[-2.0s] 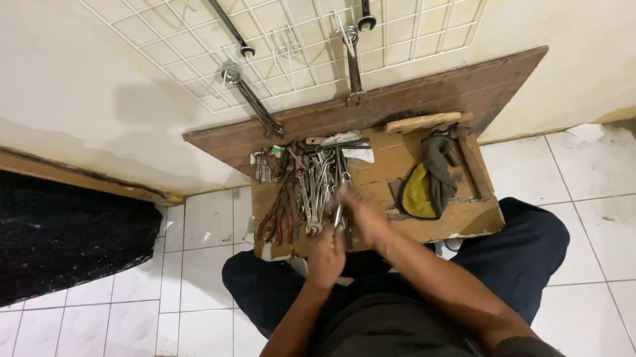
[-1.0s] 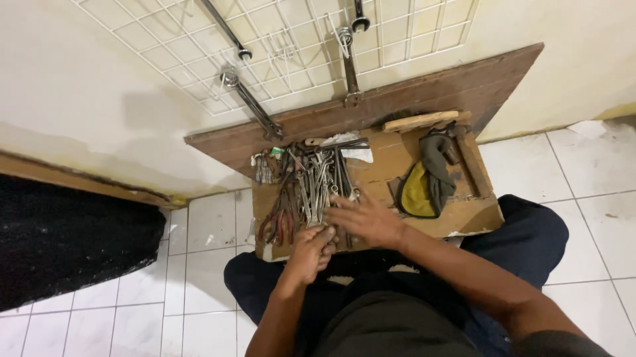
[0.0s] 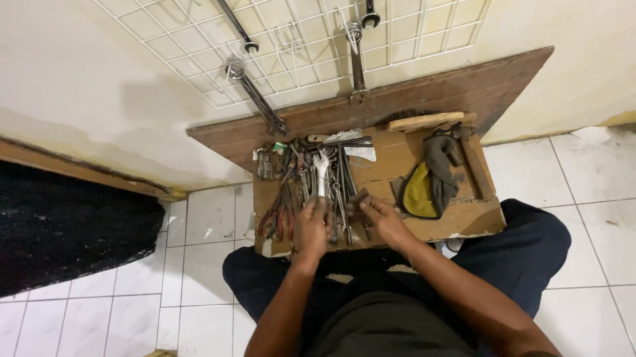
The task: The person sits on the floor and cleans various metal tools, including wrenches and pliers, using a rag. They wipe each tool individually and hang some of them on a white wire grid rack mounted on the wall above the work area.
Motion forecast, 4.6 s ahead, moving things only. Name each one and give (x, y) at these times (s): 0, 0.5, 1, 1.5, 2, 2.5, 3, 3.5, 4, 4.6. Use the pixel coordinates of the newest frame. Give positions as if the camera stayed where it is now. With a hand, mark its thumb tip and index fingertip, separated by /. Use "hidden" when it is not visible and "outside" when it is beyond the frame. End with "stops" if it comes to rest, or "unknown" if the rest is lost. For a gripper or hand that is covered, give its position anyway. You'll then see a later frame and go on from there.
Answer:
silver combination wrench: (321, 182) (342, 197) (350, 196) (352, 194) (345, 202) (359, 207) (352, 191) (347, 196) (347, 205) (342, 208)
small brown sandpaper piece: (356, 202) (352, 201) (360, 203) (354, 205) (343, 199) (349, 181) (356, 204) (379, 184) (380, 179) (385, 179)
left hand: (320, 200)/(331, 205) (352, 212)/(346, 212) (345, 212)/(354, 215) (348, 211)/(355, 219) (342, 218)/(342, 215) (354, 227)/(359, 242) (349, 209)/(356, 221) (341, 213)/(348, 214) (340, 217)/(349, 217) (337, 218)/(347, 220)
right hand: (354, 204)/(347, 209) (352, 201)/(349, 199) (353, 194)/(350, 197) (347, 205)/(347, 204) (340, 191)/(341, 196) (360, 161)/(356, 170) (341, 190)/(346, 195) (367, 195)/(375, 181) (378, 187)/(377, 180) (362, 203)/(337, 192)

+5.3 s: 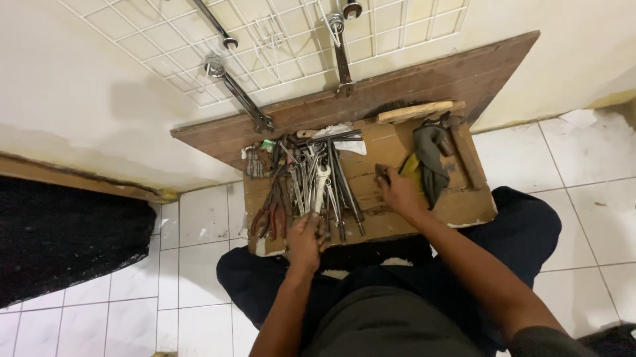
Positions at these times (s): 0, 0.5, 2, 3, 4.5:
silver combination wrench: (319, 193) (332, 205) (338, 203) (318, 195) (350, 171)
small brown sandpaper piece: (382, 174) hidden hidden (361, 182) (361, 182)
grey and yellow rag: (427, 164) (427, 164) (427, 164) (424, 162) (418, 146)
left hand: (316, 213)/(323, 216) (328, 215)/(333, 224) (337, 211)/(335, 223) (314, 217)/(321, 221) (345, 196)/(358, 206)
right hand: (373, 179)/(378, 178) (356, 200)/(334, 186) (349, 194)/(331, 186) (398, 165)/(410, 146) (453, 120)/(443, 111)

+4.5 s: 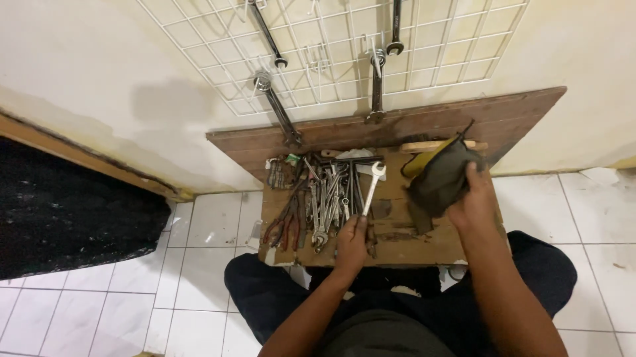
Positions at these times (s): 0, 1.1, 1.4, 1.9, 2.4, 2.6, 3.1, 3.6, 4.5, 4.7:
silver combination wrench: (371, 193) (397, 179) (411, 200) (383, 227) (354, 257) (354, 228) (346, 218) (386, 244) (303, 149) (298, 126)
grey and yellow rag: (439, 178) (411, 217) (396, 207) (367, 250) (379, 271) (383, 254) (375, 219) (400, 201) (438, 189) (438, 189)
left hand: (363, 217)/(374, 228) (385, 205)/(392, 208) (397, 230)/(396, 233) (359, 258)/(352, 259) (348, 259)/(345, 254) (370, 242)/(371, 242) (347, 232)/(347, 246) (377, 254)/(374, 260) (316, 145)/(322, 162) (263, 87)/(255, 74)
right hand: (475, 159)/(466, 149) (417, 230)/(421, 215) (406, 191)/(404, 206) (383, 263)/(372, 235) (393, 286)/(391, 275) (382, 259)/(383, 256) (381, 236)/(386, 228) (422, 178)/(429, 193) (326, 179)/(319, 191) (321, 150)/(313, 167)

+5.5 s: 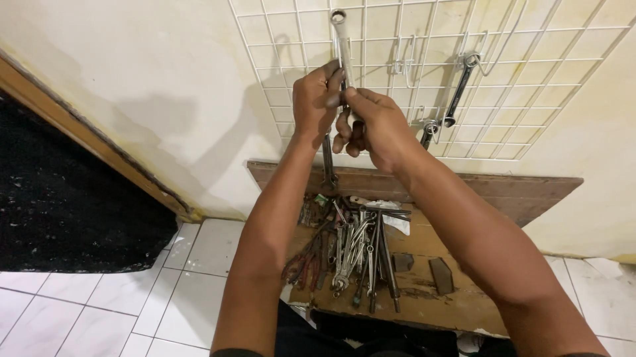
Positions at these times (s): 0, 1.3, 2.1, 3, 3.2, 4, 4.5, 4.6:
silver combination wrench: (344, 60) (347, 79) (410, 139) stops
smaller silver combination wrench: (371, 270) (371, 270) (371, 270) (371, 270) (371, 270) (386, 277) (339, 268) (330, 274)
small brown sandpaper piece: (403, 262) (403, 262) (403, 262) (403, 262) (403, 262) (403, 262) (416, 272) (412, 270)
left hand: (342, 75)/(348, 68) (342, 75)/(342, 68) (339, 180)/(338, 172) (363, 298)/(357, 301) (376, 292)/(369, 296) (375, 289)/(370, 292) (325, 270)/(315, 266) (316, 278)/(306, 273)
right hand: (350, 88)/(327, 106) (341, 120)/(334, 131) (450, 275)/(451, 274) (428, 296)/(429, 292) (435, 300)/(434, 294) (401, 306)/(404, 305) (405, 288)/(408, 271) (401, 287)/(401, 267)

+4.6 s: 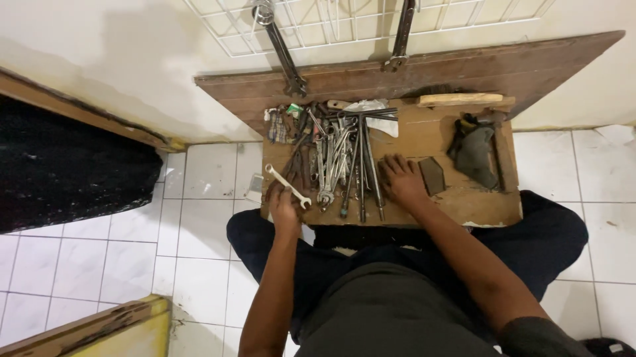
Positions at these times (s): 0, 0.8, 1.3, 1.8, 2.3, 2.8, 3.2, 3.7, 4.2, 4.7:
smaller silver combination wrench: (287, 185) (356, 177) (368, 180) (366, 188) (357, 191) (362, 184) (374, 193) (363, 187) (371, 162) (376, 168)
small brown sandpaper piece: (385, 167) (386, 166) (406, 153) hidden hidden hidden hidden hidden (374, 183) (370, 179)
left hand: (290, 188)/(283, 185) (344, 193)/(346, 193) (354, 197)/(360, 190) (353, 197)/(363, 196) (346, 197)/(360, 196) (346, 199)/(356, 198) (360, 207)/(354, 214) (350, 192)/(358, 198) (358, 181)/(360, 199) (363, 196)/(362, 206)
right hand: (384, 184)/(383, 164) (391, 178)/(391, 173) (404, 161)/(397, 148) (388, 183)/(364, 165) (370, 192)/(348, 174) (372, 196)/(351, 181) (384, 174)/(376, 170) (386, 184)/(368, 168) (374, 178)/(364, 177) (366, 173)/(364, 172)

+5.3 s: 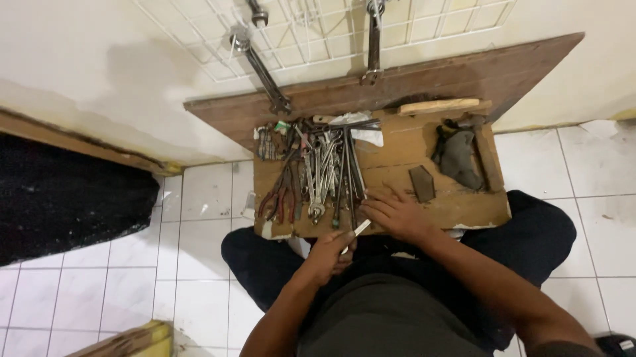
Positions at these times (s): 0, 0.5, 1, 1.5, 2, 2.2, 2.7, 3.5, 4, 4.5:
smaller silver combination wrench: (360, 229) (360, 201) (369, 207) (358, 210) (357, 234) (358, 216) (317, 200) (355, 206) (352, 173) (353, 107)
small brown sandpaper piece: (364, 203) (371, 212) (365, 206) (388, 177) (374, 207) (369, 217) (357, 240) (400, 158) (416, 164) hidden
left hand: (353, 233)/(353, 246) (350, 215)/(355, 230) (363, 227)/(360, 243) (349, 226)/(349, 247) (346, 239)/(341, 252) (339, 221)/(342, 224) (323, 207)/(328, 212) (342, 215)/(345, 219) (343, 175)/(338, 171) (290, 20)/outside
right hand: (368, 212)/(356, 207) (375, 198)/(370, 203) (367, 190)/(364, 195) (384, 183)/(372, 175) (373, 223)/(367, 215) (380, 223)/(376, 216) (360, 238)/(366, 241) (401, 145)/(392, 152) (364, 183)/(370, 184) (371, 139)/(358, 145)

